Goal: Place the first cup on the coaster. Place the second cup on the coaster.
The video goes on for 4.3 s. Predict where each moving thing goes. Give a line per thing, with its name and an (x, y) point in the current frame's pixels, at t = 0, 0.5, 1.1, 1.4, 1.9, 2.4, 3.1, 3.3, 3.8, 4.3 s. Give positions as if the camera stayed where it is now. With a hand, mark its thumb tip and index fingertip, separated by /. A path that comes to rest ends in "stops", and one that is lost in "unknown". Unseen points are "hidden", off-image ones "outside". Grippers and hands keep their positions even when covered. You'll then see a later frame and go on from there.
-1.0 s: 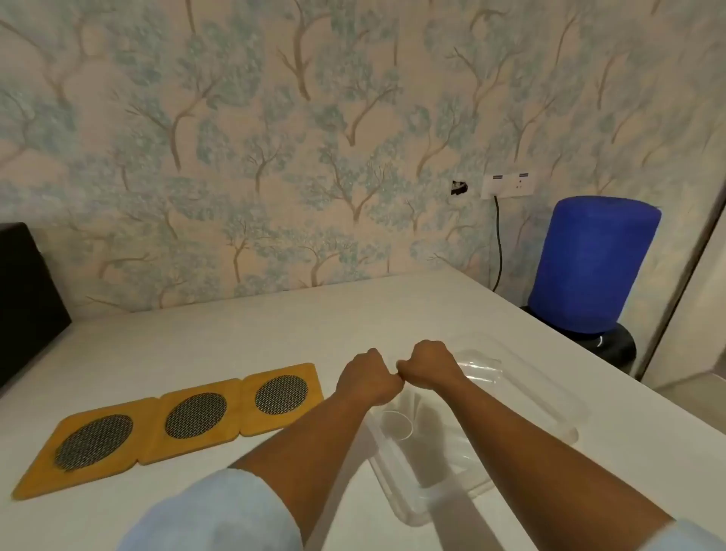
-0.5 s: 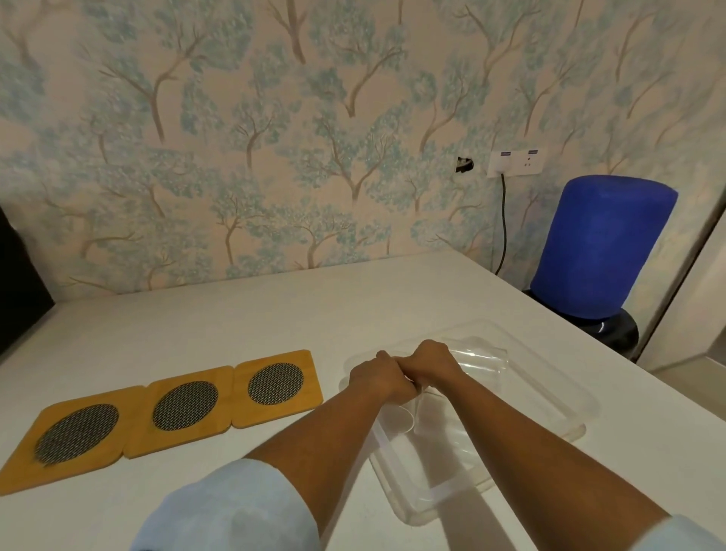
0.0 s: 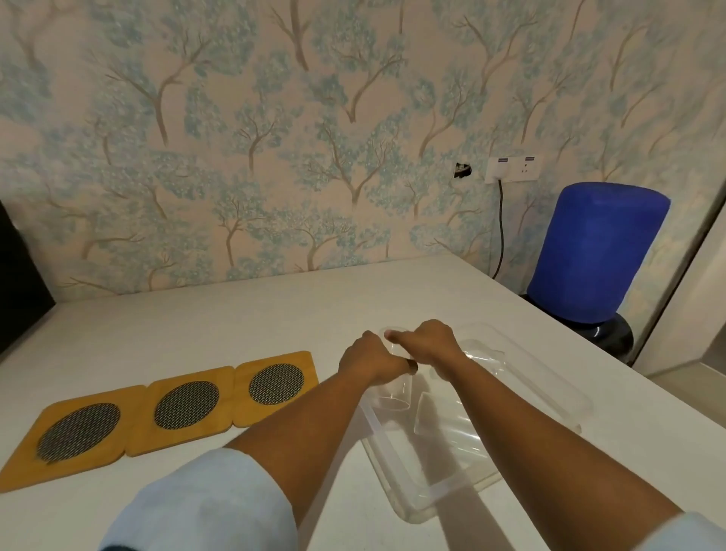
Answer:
clear drinking glass: (395, 370) (336, 334) (276, 350) (271, 356) stops
clear drinking glass: (447, 423) (447, 423) (447, 423) (447, 423) (447, 423) (446, 433) (445, 445) (443, 440) (382, 373) (256, 377)
left hand: (415, 366)/(375, 339) (362, 337)/(336, 305) (295, 362)/(272, 330) (291, 368)/(263, 334) (290, 370)/(244, 336) (283, 411)/(245, 391) (320, 451)/(297, 422) (317, 449)/(298, 420) (310, 450)/(298, 423) (268, 451)/(258, 430)
right hand: (388, 332)/(411, 348) (328, 300)/(352, 309) (274, 353)/(297, 345) (272, 360)/(290, 344) (275, 363)/(292, 342) (309, 361)/(327, 335) (408, 442)/(427, 406) (432, 456)/(436, 418) (363, 376)/(385, 359) (238, 353)/(287, 326)

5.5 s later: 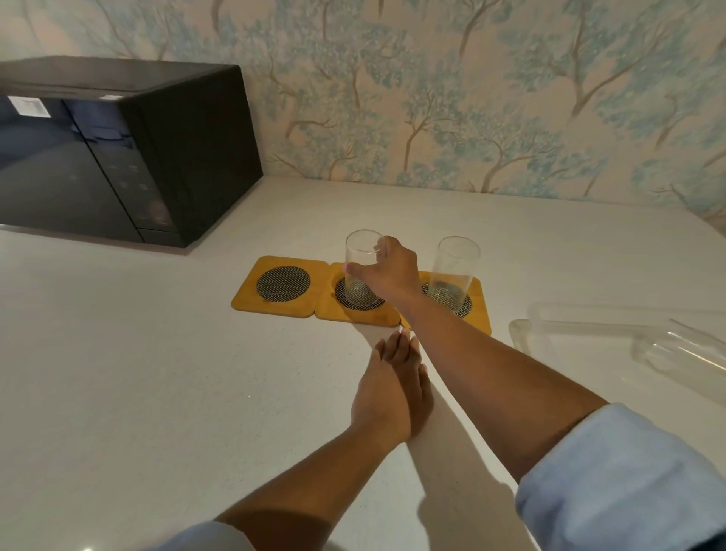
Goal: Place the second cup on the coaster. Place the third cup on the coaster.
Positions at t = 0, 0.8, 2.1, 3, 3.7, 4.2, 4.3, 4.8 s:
clear drinking glass: (689, 353) (689, 353) outside (655, 316) (463, 253) (346, 252) (334, 250) (289, 251)
left hand: (422, 365)/(415, 329) (434, 366)/(423, 330) (500, 386)/(491, 352) (499, 383)/(491, 352) (397, 366)/(394, 340) (311, 360)/(302, 334) stops
right hand: (342, 264)/(376, 247) (390, 250)/(437, 225) (651, 352)/(676, 331) (630, 340)/(679, 322) (445, 250)/(478, 223) (326, 258)/(359, 246) (313, 257)/(348, 246) (267, 259)/(298, 239)

